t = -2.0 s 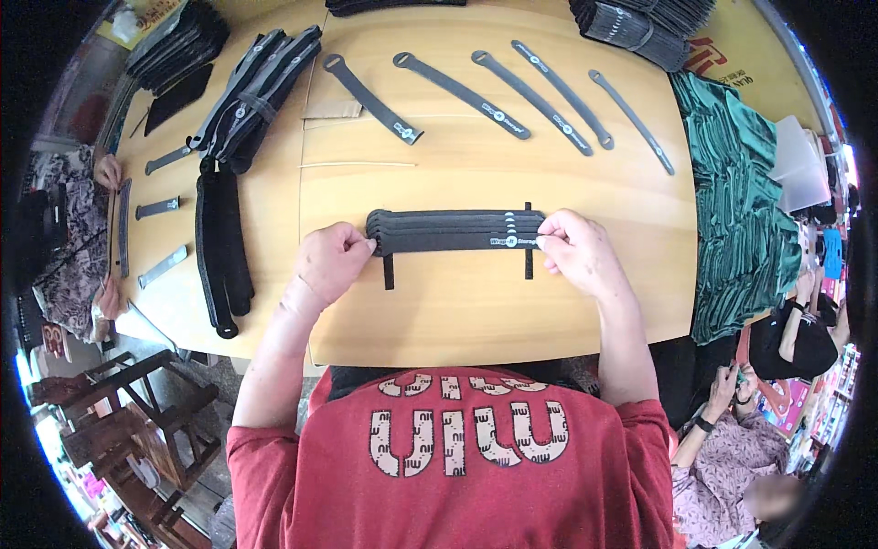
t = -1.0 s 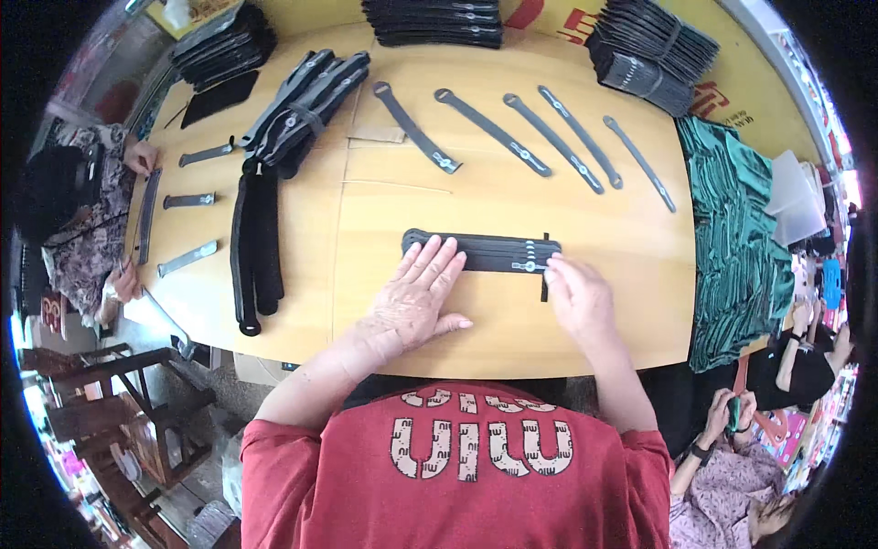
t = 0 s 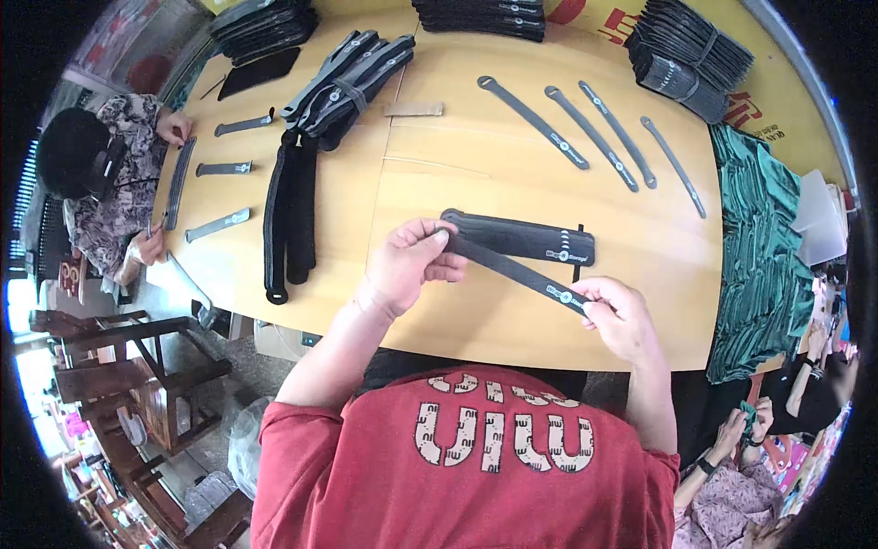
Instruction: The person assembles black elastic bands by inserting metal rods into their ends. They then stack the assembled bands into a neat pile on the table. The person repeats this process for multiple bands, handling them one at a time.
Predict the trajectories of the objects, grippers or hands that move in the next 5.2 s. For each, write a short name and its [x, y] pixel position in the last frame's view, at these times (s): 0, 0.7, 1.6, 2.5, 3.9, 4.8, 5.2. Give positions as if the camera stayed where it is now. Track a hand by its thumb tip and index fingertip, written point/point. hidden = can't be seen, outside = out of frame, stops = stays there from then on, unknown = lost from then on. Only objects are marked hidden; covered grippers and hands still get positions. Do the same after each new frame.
black strap with white logo: [536, 119] [536, 119] [536, 119] [536, 119] [536, 119] [537, 120] [531, 144]
left hand: [445, 233]/[452, 228] [448, 284]/[440, 255] [434, 272]/[438, 269] [444, 244]/[428, 251] [435, 243]/[422, 251] [504, 312]/[505, 245] [481, 269]/[478, 225]
right hand: [590, 304]/[576, 291] [599, 300]/[584, 290] [600, 300]/[590, 286] [588, 271]/[587, 260] [590, 267]/[593, 262] [565, 145]/[572, 139] [543, 164]/[542, 162]

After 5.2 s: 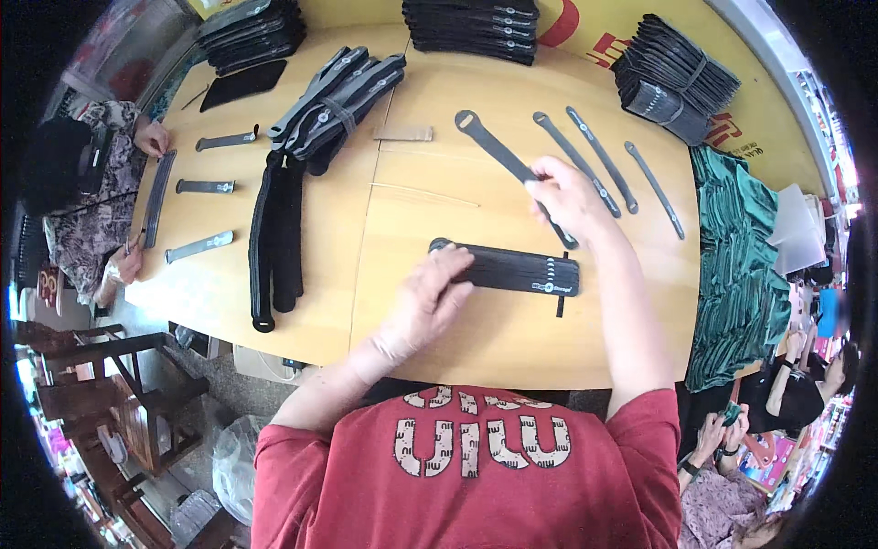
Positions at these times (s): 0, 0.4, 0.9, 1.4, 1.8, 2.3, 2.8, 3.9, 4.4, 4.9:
black strap with white logo: [521, 172] [514, 322] [499, 286] stops
black strap with white logo: [582, 162] [582, 162] [582, 162] [582, 162] [582, 162] [582, 162] [582, 162] [585, 169] [562, 210] [511, 331]
left hand: [471, 296]/[467, 253] [441, 292]/[447, 299] [429, 274]/[418, 280] [428, 273]/[414, 280] [428, 271]/[414, 276] [421, 273]/[409, 279] [419, 274]/[408, 280] unknown
right hand: [532, 192]/[530, 189] [536, 330]/[531, 322] [547, 292]/[546, 286] [544, 290]/[546, 289] [544, 292]/[546, 286] [574, 293]/[572, 289] [576, 289]/[574, 287] [594, 190]/[598, 180] [566, 220]/[561, 220] [522, 337]/[519, 330]

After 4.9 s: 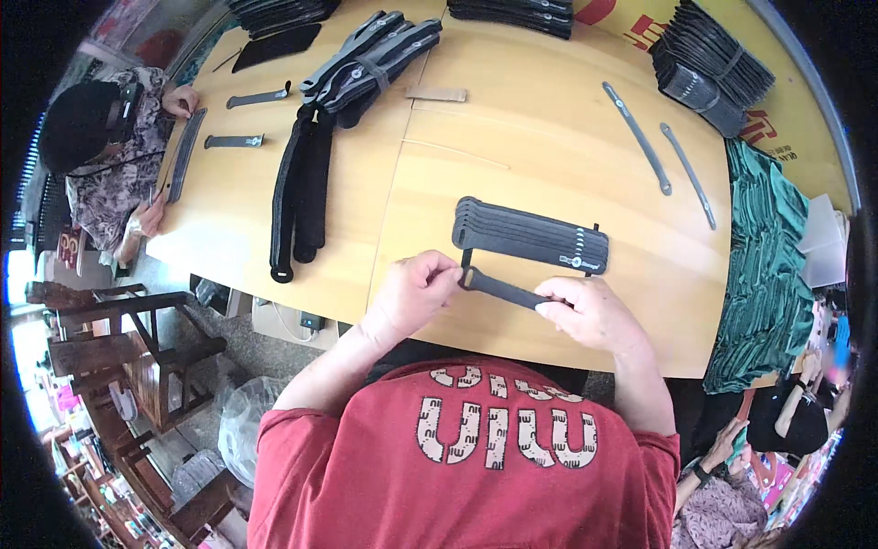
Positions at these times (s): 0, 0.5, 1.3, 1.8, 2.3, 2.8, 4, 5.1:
black strap with white logo: [534, 301] [522, 263] [523, 257] [524, 258] [528, 259] [526, 259] [516, 251] hidden
black strap with white logo: [641, 136] [641, 136] [641, 136] [641, 136] [641, 136] [641, 136] [607, 218] [525, 266]
left hand: [455, 270]/[454, 275] [450, 237]/[440, 240] [450, 239]/[439, 242] [462, 238]/[436, 238] [455, 239]/[430, 240] [451, 240]/[426, 242] [544, 288]/[542, 267] [451, 249]/[438, 257]
right hand: [545, 307]/[542, 300] [563, 276]/[565, 272] [565, 265]/[567, 265] [568, 269]/[570, 267] [603, 275]/[601, 271] [602, 272]/[605, 267] [612, 209]/[608, 209] [587, 283]/[583, 276]

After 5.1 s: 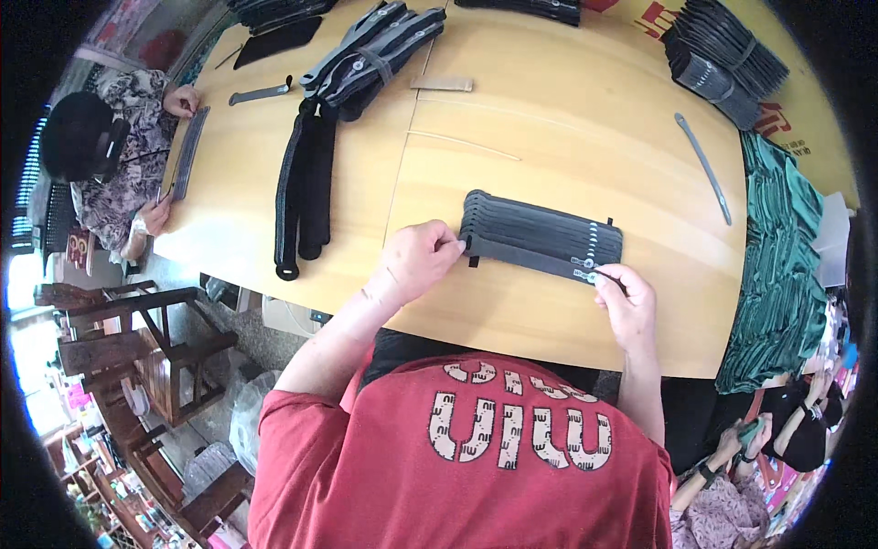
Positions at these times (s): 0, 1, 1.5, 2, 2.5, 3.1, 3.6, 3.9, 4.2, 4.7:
black strap with white logo: [708, 166] [708, 166] [708, 166] [708, 166] [708, 166] [705, 164] [553, 308] [535, 303] [528, 263] [528, 260]
left hand: [460, 244]/[446, 252] [466, 269]/[469, 241] [470, 288]/[475, 249] [469, 289]/[474, 249] [472, 288]/[478, 252] [471, 286]/[478, 256] [480, 289]/[487, 274] [465, 282]/[469, 289] [458, 246]/[455, 252] [454, 245]/[452, 251]
right hand: [600, 279]/[596, 272] [605, 280]/[604, 273] [615, 278]/[618, 268] [613, 275]/[619, 267] [534, 310]/[546, 270] [701, 157]/[708, 155] [556, 313]/[551, 308] [537, 307]/[538, 302] [524, 261]/[534, 263] [520, 256]/[529, 261]

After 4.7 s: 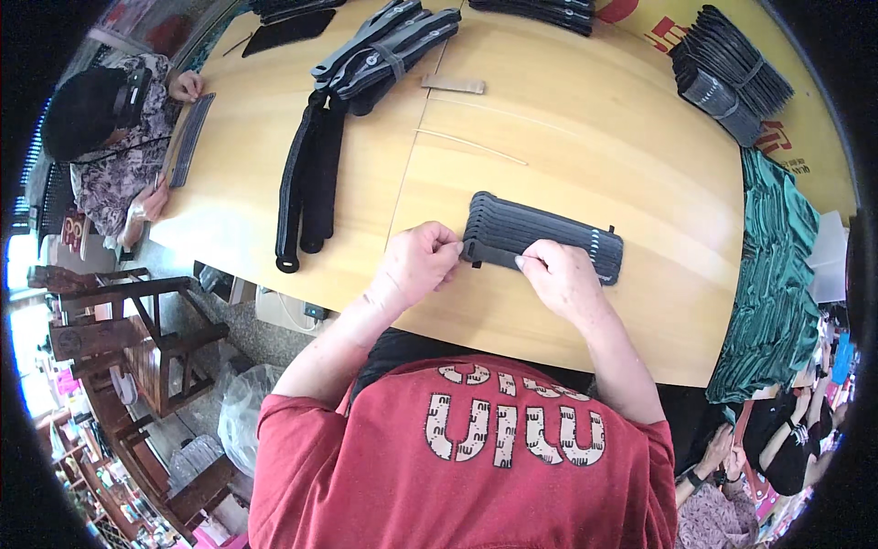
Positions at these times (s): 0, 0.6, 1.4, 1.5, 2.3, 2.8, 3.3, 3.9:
left hand: [457, 245]/[454, 251] [472, 303]/[473, 265] [474, 308]/[473, 251] [477, 306]/[474, 252] unknown
right hand: [522, 259]/[530, 264] [522, 257]/[530, 264] [606, 290]/[602, 289] [610, 291]/[606, 296] [608, 282]/[612, 291] [612, 280]/[622, 284] [543, 278]/[576, 225] [604, 260]/[608, 279]

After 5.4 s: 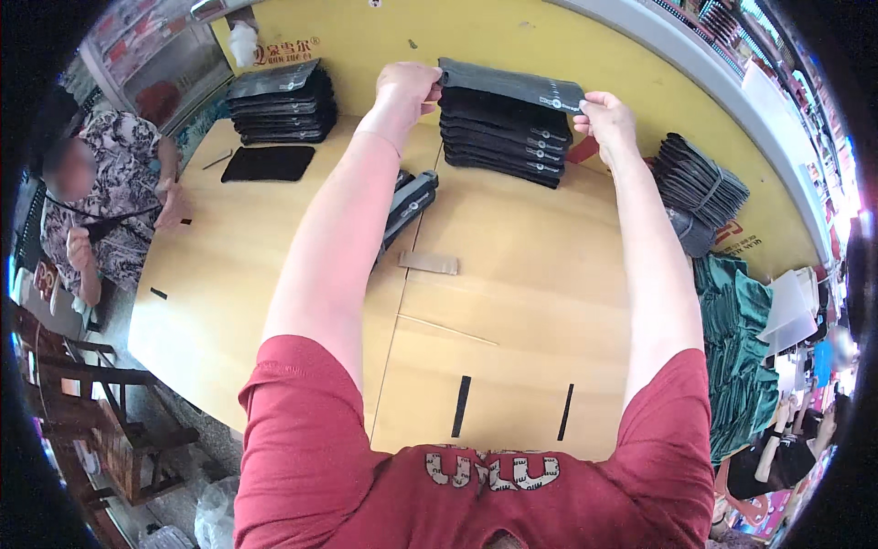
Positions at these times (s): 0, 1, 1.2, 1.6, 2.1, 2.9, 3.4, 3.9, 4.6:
sheet of overlapping black straps: [510, 86] [505, 106] [505, 106] [505, 106] [505, 106] [505, 106] [505, 106] hidden hidden
bunch of black straps: [285, 352] [285, 352] [285, 352] [280, 369] [286, 396] [148, 461] [268, 438] [430, 430] [375, 398]
bunch of black straps: [307, 349] [307, 349] [307, 349] [307, 349] [301, 376] [311, 341] [302, 351] [293, 363] [293, 363]
thin wooden stick: [449, 328] [449, 328] [449, 328] [449, 328] [449, 328] [449, 328] [449, 328] [449, 328] [468, 311]
left hand: [439, 71]/[439, 75] [374, 138]/[369, 119] [283, 285]/[266, 260] [278, 350]/[282, 354] [297, 379]/[286, 350] [113, 447]/[110, 411] [274, 439]/[269, 408] [453, 446]/[470, 437] [411, 423]/[423, 405]
right hand: [582, 101]/[583, 98] [536, 145]/[538, 125] [497, 291]/[490, 279] [335, 404]/[336, 400] [273, 395]/[307, 375] [298, 328]/[325, 311] [352, 474]/[348, 457] [502, 481]/[506, 468] [475, 317]/[477, 309]

